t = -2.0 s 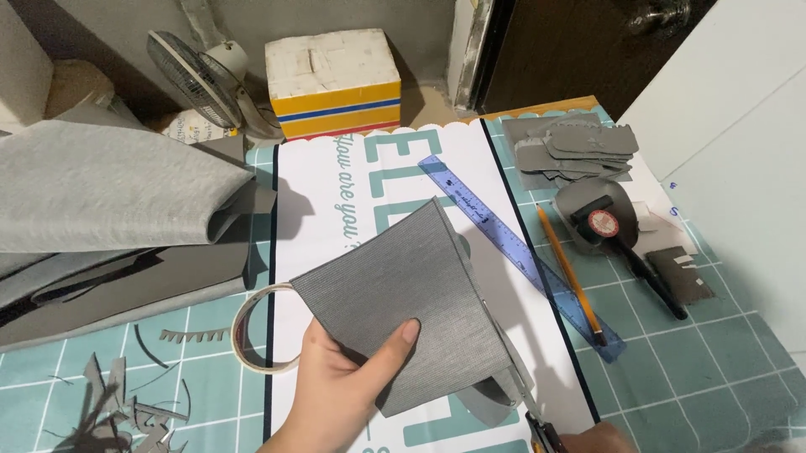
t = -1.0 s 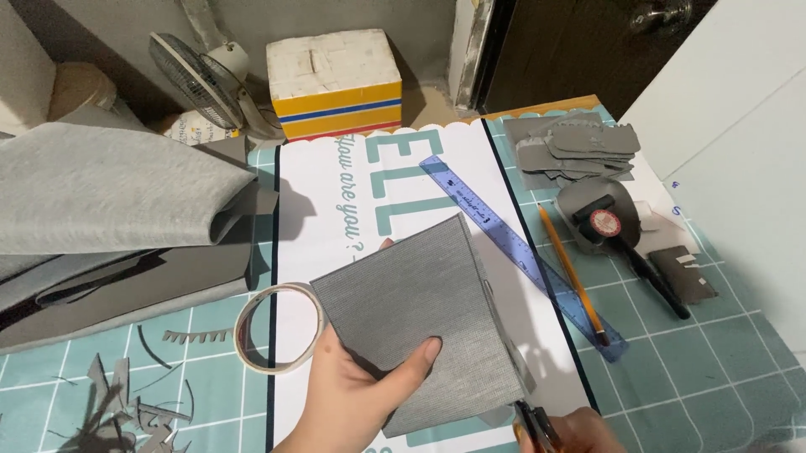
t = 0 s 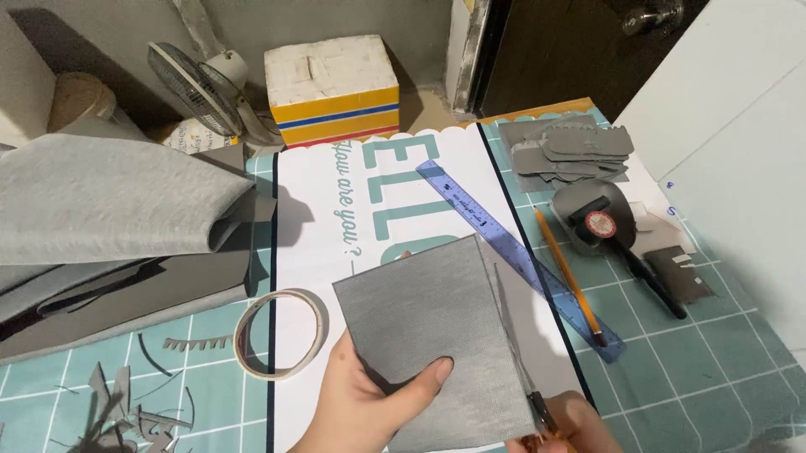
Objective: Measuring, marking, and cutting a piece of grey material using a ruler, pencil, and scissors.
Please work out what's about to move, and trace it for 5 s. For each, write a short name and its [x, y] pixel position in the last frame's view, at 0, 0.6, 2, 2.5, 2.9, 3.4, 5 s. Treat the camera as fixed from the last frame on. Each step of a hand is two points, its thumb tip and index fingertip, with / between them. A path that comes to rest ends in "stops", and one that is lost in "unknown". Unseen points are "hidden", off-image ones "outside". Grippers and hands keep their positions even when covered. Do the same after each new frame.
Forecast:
large grey rectangular sheet: [435, 345] [429, 342] [439, 353] [444, 356] [445, 354] [446, 362] [453, 372]
orange-handled scissors: [533, 396] [525, 387] [532, 385] [533, 384] [532, 384] [535, 384] [530, 368]
left hand: [444, 360]/[414, 291] [441, 357]/[412, 291] [435, 350]/[436, 320] [434, 357]/[440, 328] [428, 359]/[436, 323] [434, 366]/[440, 336] [441, 378]/[450, 347]
right hand: [526, 435]/[525, 441] [523, 438]/[521, 445] [531, 418]/[543, 426] [529, 411]/[540, 421] [532, 409]/[542, 418] [536, 413]/[538, 420] [533, 407]/[527, 404]

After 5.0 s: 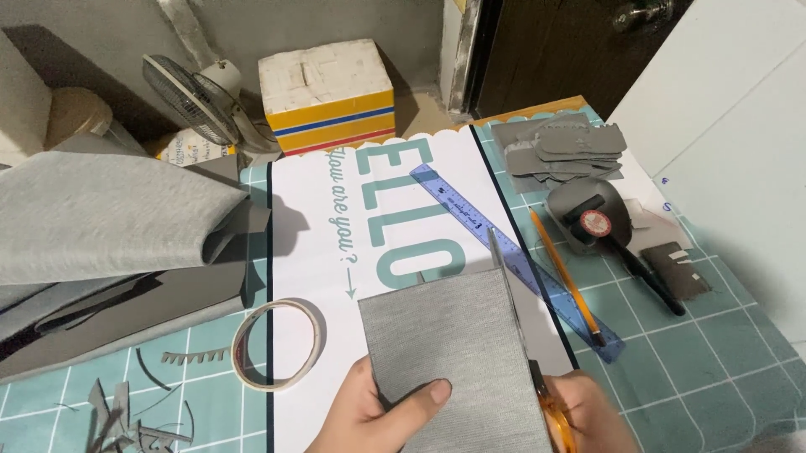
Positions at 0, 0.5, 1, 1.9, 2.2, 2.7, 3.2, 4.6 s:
large grey rectangular sheet: [453, 375] [439, 364] [437, 353] [403, 310] [380, 277] [369, 293] [369, 293] [364, 281]
orange-handled scissors: [534, 367] [538, 384] [544, 379] [565, 361] [582, 360] [600, 346] [582, 350] [561, 349]
small grey rectangular piece: hidden hidden hidden [503, 380] [503, 380] [503, 380] [503, 380] [400, 293]
small grey rectangular piece: hidden hidden hidden [489, 413] [489, 413] [489, 413] [522, 418] hidden
left hand: [442, 382]/[450, 350] [429, 371]/[430, 337] [433, 363]/[440, 333] [389, 326]/[442, 297] [345, 325]/[364, 276] [469, 363]/[444, 340] outside/[511, 444] [384, 329]/[390, 300]
right hand: [538, 407]/[532, 404] [538, 411]/[543, 417] unknown

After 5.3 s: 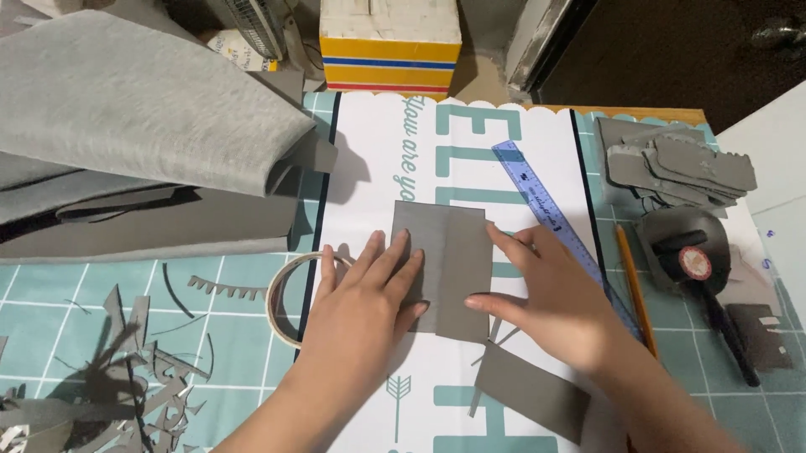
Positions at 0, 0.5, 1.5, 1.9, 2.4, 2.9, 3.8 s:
left hand: [419, 305]/[416, 253] [450, 309]/[448, 252] [456, 324]/[455, 265] [456, 324]/[456, 266] [455, 325]/[455, 266] [456, 321]/[456, 263] [484, 296]/[469, 223]
right hand: [471, 300]/[492, 226] [471, 292]/[480, 219] [480, 334]/[485, 226] [487, 342]/[487, 229] [495, 347]/[487, 231] [480, 313]/[488, 224] [477, 319]/[483, 227]

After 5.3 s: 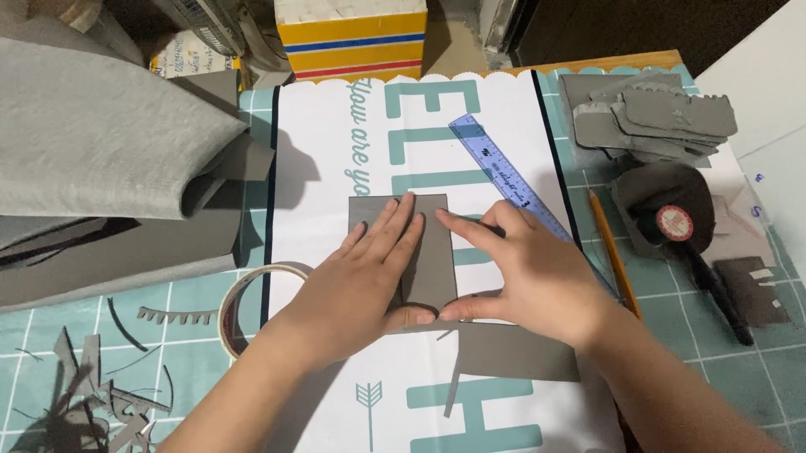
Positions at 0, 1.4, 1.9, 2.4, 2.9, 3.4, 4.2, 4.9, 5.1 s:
large grey rectangular sheet: [401, 259] [398, 263] [396, 256] [409, 248] [383, 208] [379, 255] stops
small grey rectangular piece: [427, 260] [426, 265] [429, 261] [438, 264] [423, 230] [406, 286] [432, 263] [105, 409] [49, 414]
small grey rectangular piece: [518, 352] [518, 352] [518, 352] [518, 352] [493, 314] [462, 259] [458, 276] [170, 381] [128, 392]
left hand: [437, 316]/[421, 214] [431, 290]/[400, 198] [381, 231]/[342, 217] [408, 276]/[383, 207] [401, 242]/[359, 177] [360, 263]/[339, 173] [451, 262]/[431, 215] [41, 381]/[28, 353] outside
right hand: [448, 317]/[444, 217] [453, 305]/[457, 274] [457, 312]/[454, 279] [462, 321]/[457, 283] [455, 301]/[455, 288] [487, 300]/[474, 293] [475, 291]/[477, 259] [475, 288]/[460, 279] [474, 290]/[460, 282]

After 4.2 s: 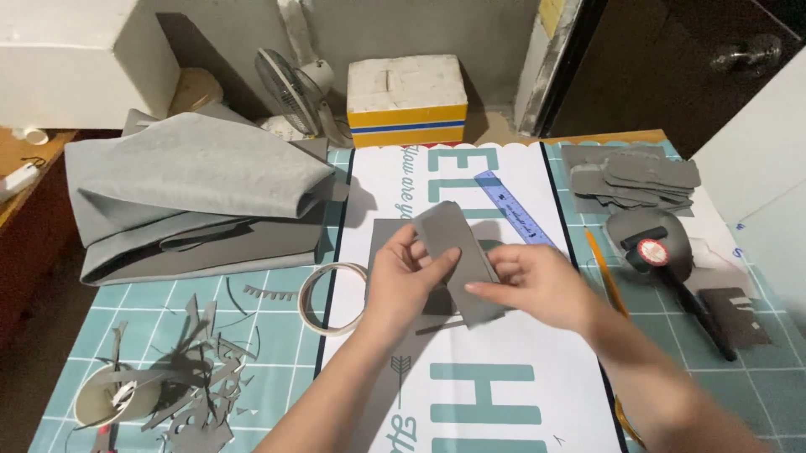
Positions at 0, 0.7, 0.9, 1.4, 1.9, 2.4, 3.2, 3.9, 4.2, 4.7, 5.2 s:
large grey rectangular sheet: [401, 258] [401, 258] [401, 258] [401, 258] [401, 258] [401, 258] [401, 258] [401, 258] [401, 258] [401, 258] [422, 269]
thin roll of tape: [335, 298] [335, 298] [335, 298] [335, 298] [335, 298] [335, 298] [335, 298] [335, 298] [294, 310] [709, 395] [702, 390]
small grey rectangular piece: [451, 260] [257, 294] [201, 321] [204, 338] stops
small grey rectangular piece: [471, 277] [274, 307] [231, 334] [256, 340] stops
thin grey strip: [447, 326] [447, 326] [447, 326] [447, 326] [447, 326] [458, 324] [372, 412] hidden hidden hidden hidden
thin tapered grey sliver: [485, 312] [485, 312] [485, 312] [485, 312] [485, 312] [485, 317] [405, 406] hidden hidden hidden hidden
left hand: [463, 256]/[451, 225] [214, 285]/[211, 269] [156, 324]/[146, 294] [240, 242]/[234, 236] [405, 280]/[360, 249] [386, 272]/[366, 233] [392, 410]/[391, 384] [329, 346]/[320, 311] [329, 329]/[322, 328] [548, 409]/[535, 349] [422, 296]/[377, 239]
right hand: [484, 288]/[487, 267] [480, 277]/[471, 274] [480, 278]/[470, 275] [577, 220]/[562, 212] [651, 375]/[644, 368] [481, 326]/[484, 307] [407, 425]/[402, 412] [596, 372]/[587, 361] [565, 432]/[558, 416] [744, 404]/[734, 383] [639, 295]/[642, 292]

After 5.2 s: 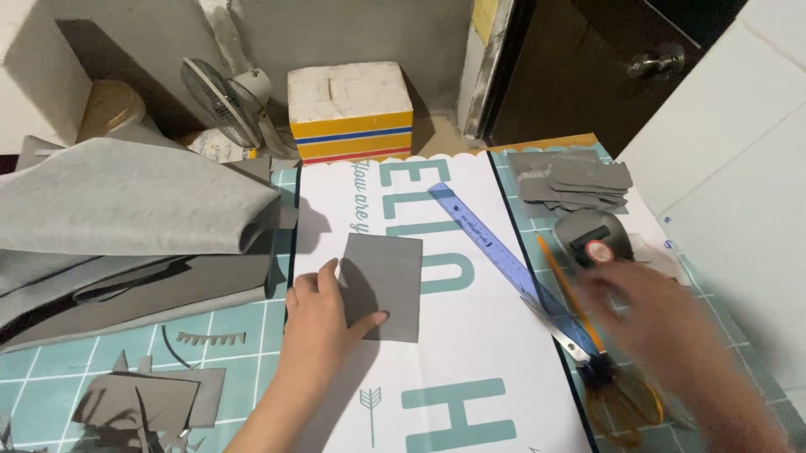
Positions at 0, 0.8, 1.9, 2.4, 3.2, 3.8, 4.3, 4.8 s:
large grey rectangular sheet: [380, 287] [399, 293] [408, 341] [413, 344] [405, 339] stops
blue transparent ruler: [504, 259] [557, 127] [466, 277] [461, 278] [454, 277] [453, 282] [456, 284] [459, 288]
left hand: [382, 315]/[330, 260] [357, 299]/[363, 274] [425, 376]/[419, 349] [426, 373]/[421, 347] [419, 354]/[366, 313] [420, 356]/[367, 313] [422, 352]/[367, 313] [428, 358]/[367, 316]
right hand: [588, 292]/[590, 288] [544, 116]/[541, 116] [414, 306]/[438, 290] [413, 304]/[433, 287] [412, 307]/[436, 287] [426, 323]/[432, 276] [455, 299]/[448, 280] [453, 299]/[450, 284]

